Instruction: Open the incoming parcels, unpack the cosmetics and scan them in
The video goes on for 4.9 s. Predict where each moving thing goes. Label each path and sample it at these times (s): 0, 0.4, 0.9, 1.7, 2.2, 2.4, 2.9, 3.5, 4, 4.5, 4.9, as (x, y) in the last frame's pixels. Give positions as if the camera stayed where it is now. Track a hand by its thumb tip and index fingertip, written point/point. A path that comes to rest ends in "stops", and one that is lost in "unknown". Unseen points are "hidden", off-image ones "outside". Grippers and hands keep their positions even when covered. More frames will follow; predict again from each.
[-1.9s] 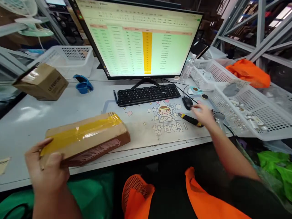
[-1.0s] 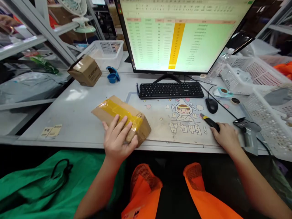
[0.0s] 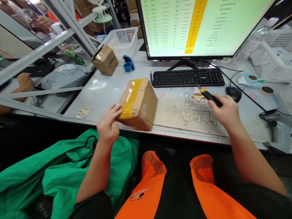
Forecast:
cardboard box with yellow tape: (138, 105) (138, 108) (139, 113) (143, 114) (147, 116) (148, 116) (140, 122) (135, 117) (136, 116) (134, 118) (136, 117)
black and yellow utility knife: (210, 97) (208, 111) (175, 129) (206, 110) (161, 109) (159, 105) (212, 109) (208, 114) stops
left hand: (117, 120)/(124, 111) (121, 111)/(122, 103) (155, 128)/(144, 115) (147, 127)/(135, 114) (161, 124)/(148, 116) (161, 123)/(149, 116) (141, 138)/(137, 119) (152, 135)/(143, 121) (149, 130)/(152, 123) (134, 128)/(141, 123) (137, 130)/(144, 126)
right hand: (210, 100)/(211, 94) (209, 116)/(209, 107) (180, 135)/(175, 123) (208, 117)/(202, 107) (161, 111)/(164, 110) (153, 109)/(164, 109) (212, 114)/(213, 108) (156, 129)/(147, 124) (154, 124)/(148, 122) (143, 128)/(147, 125) (155, 118)/(150, 119)

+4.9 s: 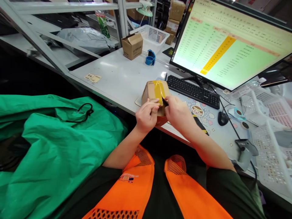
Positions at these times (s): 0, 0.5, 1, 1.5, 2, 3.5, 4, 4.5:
cardboard box with yellow tape: (156, 99) (161, 103) (165, 106) (165, 108) (169, 107) outside hidden hidden
pink and white beauty product box: hidden hidden (164, 105) (164, 105) (168, 109) hidden hidden (183, 113)
left hand: (156, 107)/(159, 107) (159, 112)/(158, 104) (153, 100)/(153, 101) (143, 93)/(145, 88) (161, 123)/(156, 108) unknown
right hand: (169, 105)/(164, 105) (167, 106)/(167, 103) (169, 110)/(172, 119) (172, 123)/(171, 131) (174, 106)/(179, 97) outside unknown

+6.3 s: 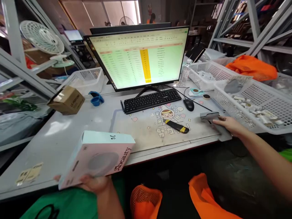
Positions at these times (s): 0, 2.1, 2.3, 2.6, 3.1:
pink and white beauty product box: (98, 158) hidden (105, 155) (106, 154) (108, 153)

